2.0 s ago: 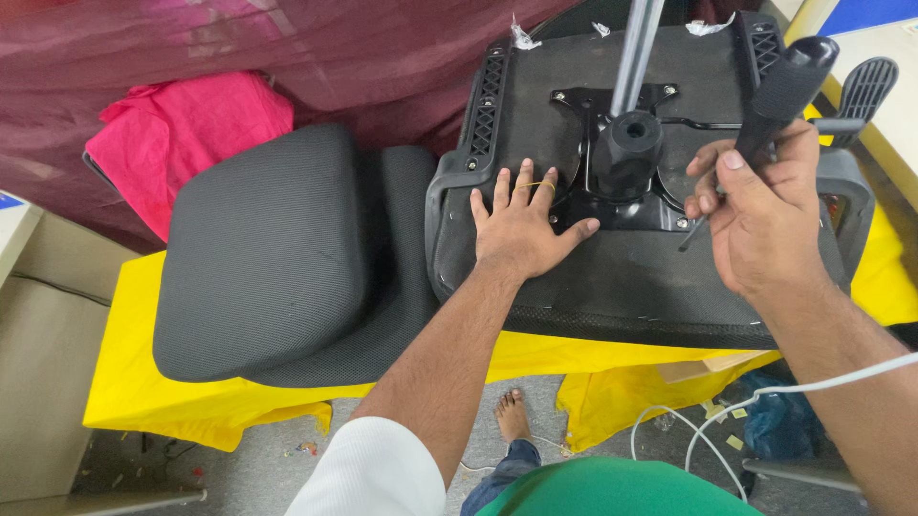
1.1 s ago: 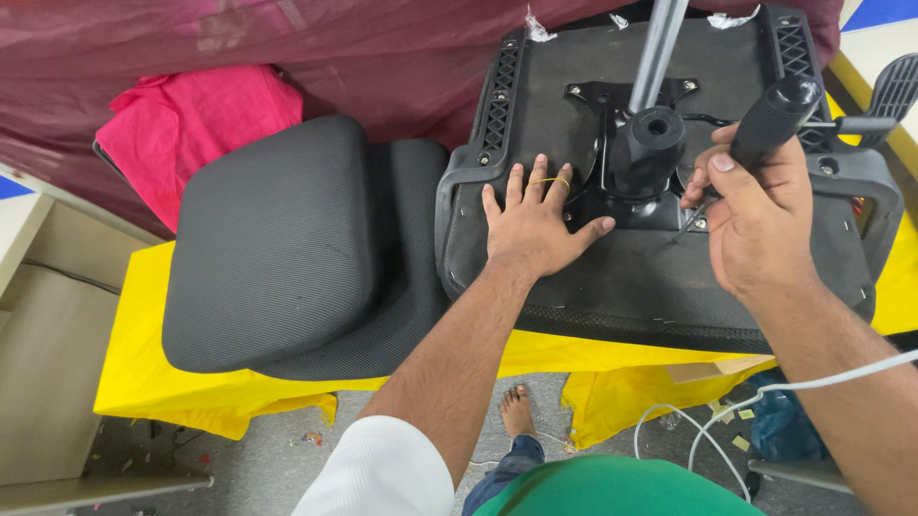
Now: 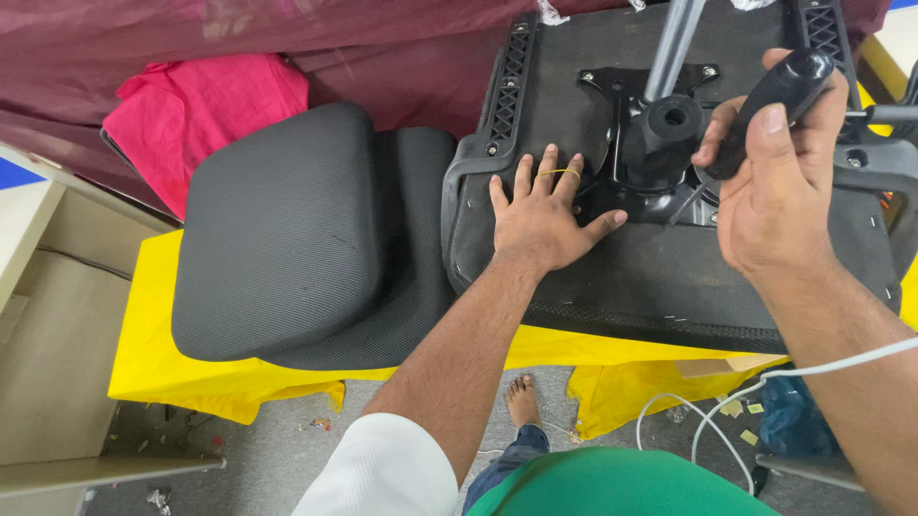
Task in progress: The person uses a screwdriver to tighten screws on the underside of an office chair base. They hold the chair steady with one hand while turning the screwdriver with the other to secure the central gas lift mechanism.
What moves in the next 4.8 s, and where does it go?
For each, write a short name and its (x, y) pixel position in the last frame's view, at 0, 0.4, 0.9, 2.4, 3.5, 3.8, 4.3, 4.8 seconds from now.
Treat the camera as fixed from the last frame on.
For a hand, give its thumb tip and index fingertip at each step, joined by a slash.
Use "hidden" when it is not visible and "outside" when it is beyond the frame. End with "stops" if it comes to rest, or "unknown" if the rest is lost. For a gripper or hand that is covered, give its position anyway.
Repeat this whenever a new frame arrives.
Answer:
black-handled screwdriver: (743, 136) (726, 116) (654, 124) (636, 127) (629, 142) (626, 111) (609, 132) (599, 122)
left hand: (625, 219)/(577, 160) (624, 228)/(564, 158) (619, 240)/(564, 154) stops
right hand: (765, 120)/(777, 85) (756, 105)/(762, 71) (660, 100)/(691, 66) (649, 110)/(675, 71) (647, 123)/(662, 97) (618, 129)/(650, 85) (627, 121)/(637, 106) (598, 100)/(603, 79)

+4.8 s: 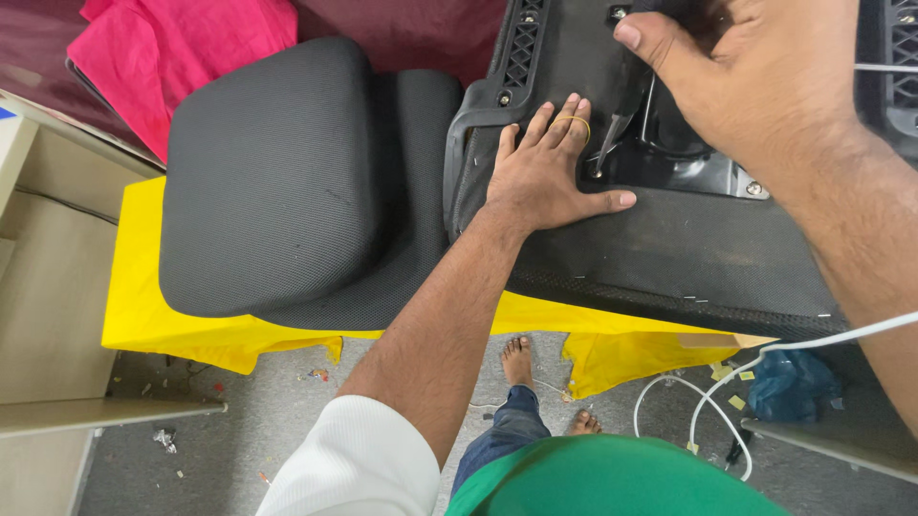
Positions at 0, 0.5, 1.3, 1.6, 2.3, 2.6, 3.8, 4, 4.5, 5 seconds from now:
black-handled screwdriver: (634, 72) (635, 69) (645, 81) (633, 73) (605, 70) (611, 100) (622, 90) (620, 77) (622, 81) (619, 93)
right hand: (636, 42)/(644, 16) (645, 30)/outside (629, 28)/outside (648, 23)/outside (628, 26)/outside (617, 43)/(644, 2) (632, 33)/outside (649, 33)/outside (637, 34)/outside (627, 34)/outside

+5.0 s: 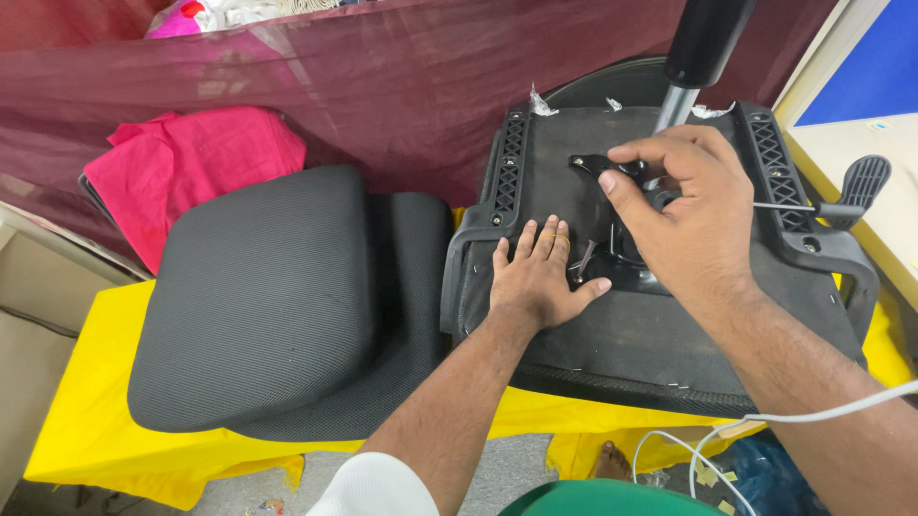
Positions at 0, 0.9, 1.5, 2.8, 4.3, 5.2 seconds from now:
right hand: (610, 176)/(616, 146) (611, 179)/(623, 149) (616, 171)/(623, 124) (615, 188)/(631, 152) (616, 187)/(636, 153) (638, 183)/(646, 132)

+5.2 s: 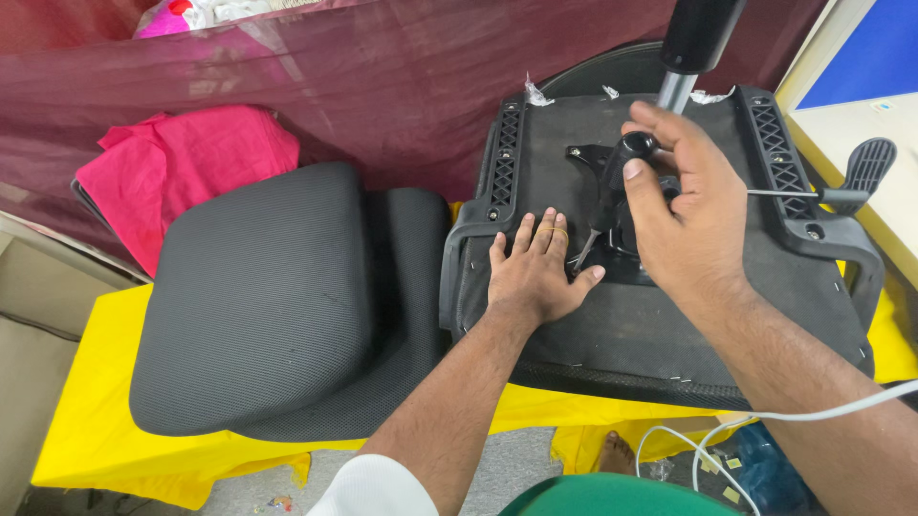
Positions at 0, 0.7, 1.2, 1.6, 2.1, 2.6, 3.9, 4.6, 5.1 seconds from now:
right hand: (634, 173)/(641, 121) (630, 172)/(624, 137) (622, 177)/(639, 111) (603, 169)/(613, 134) (602, 167)/(613, 138) (594, 165)/(614, 130) (602, 155)/(606, 122) (620, 155)/(612, 119) (620, 152)/(620, 111)

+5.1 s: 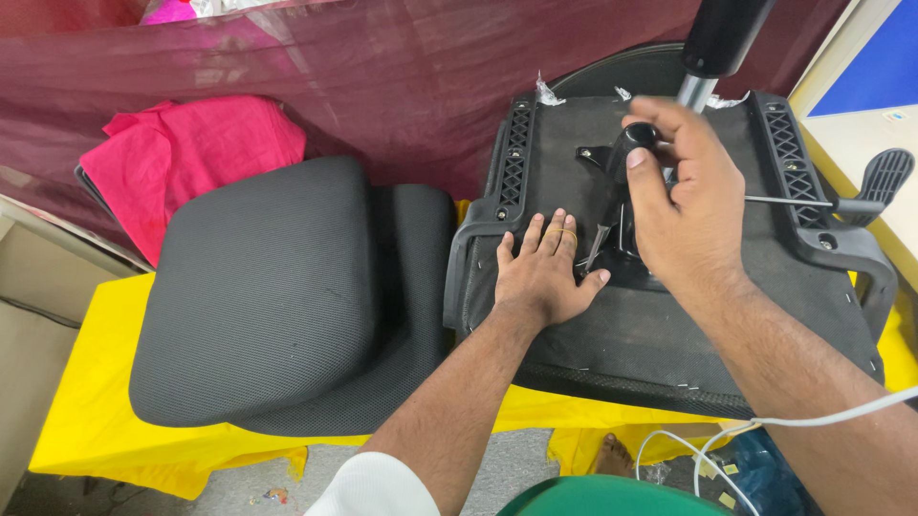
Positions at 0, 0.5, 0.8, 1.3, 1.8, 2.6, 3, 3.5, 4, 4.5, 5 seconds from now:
black-handled screwdriver: (614, 189) (613, 192) (611, 205) (611, 210) (602, 207) (605, 204) (609, 196) (610, 194) (614, 204) (606, 199) (602, 194)
right hand: (636, 156)/(638, 115) (642, 158)/(641, 115) (612, 161)/(623, 130) (607, 174)/(628, 145) (601, 171)/(617, 134) (597, 164)/(619, 128) (609, 151)/(619, 123) (620, 162)/(640, 106) (609, 161)/(630, 129) (608, 173)/(623, 136) (606, 160)/(611, 116)

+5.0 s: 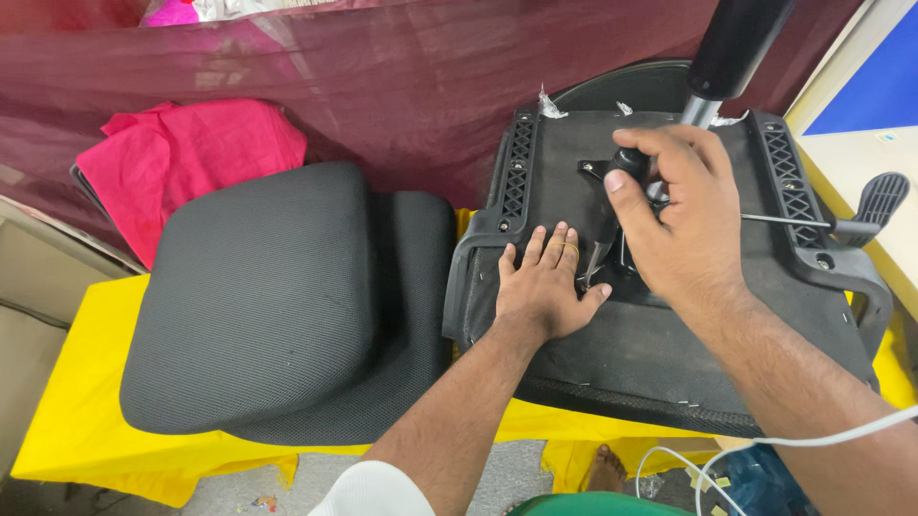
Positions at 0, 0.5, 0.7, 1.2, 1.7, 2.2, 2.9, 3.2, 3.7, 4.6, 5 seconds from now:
black-handled screwdriver: (608, 211) (613, 209) (603, 218) (607, 213) (607, 208) (614, 209) (613, 228) (614, 213) (620, 213) (639, 207) (637, 217)
right hand: (613, 177)/(620, 134) (627, 178)/(630, 136) (602, 188)/(622, 146) (598, 190)/(614, 147) (612, 181)/(614, 145) (627, 178)/(629, 145) (606, 190)/(630, 153) (626, 187)/(629, 145) (628, 188)/(632, 142) (639, 187)/(653, 135) (628, 184)/(641, 143)

